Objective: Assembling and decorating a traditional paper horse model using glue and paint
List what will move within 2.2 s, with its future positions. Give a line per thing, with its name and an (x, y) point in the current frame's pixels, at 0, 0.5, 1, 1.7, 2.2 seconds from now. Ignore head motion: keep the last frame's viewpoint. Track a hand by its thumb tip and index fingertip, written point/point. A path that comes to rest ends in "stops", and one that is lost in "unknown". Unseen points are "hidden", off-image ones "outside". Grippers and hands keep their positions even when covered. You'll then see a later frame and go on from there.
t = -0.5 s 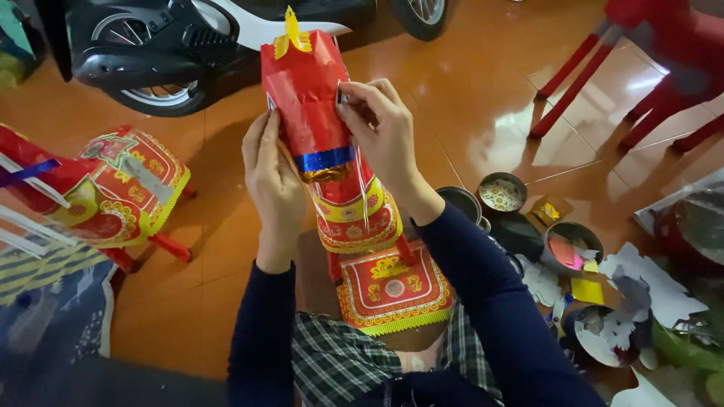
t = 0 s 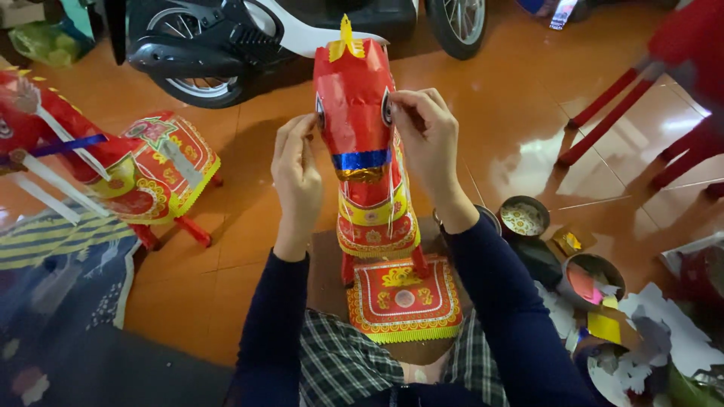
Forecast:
left hand: (301, 135)/(314, 116) (313, 139)/(324, 115) (308, 147)/(321, 126) (302, 225)/(302, 209) (327, 319)/(325, 317)
right hand: (394, 107)/(391, 97) (383, 106)/(386, 92) (403, 122)/(386, 108) (419, 219)/(416, 210) (546, 328)/(544, 324)

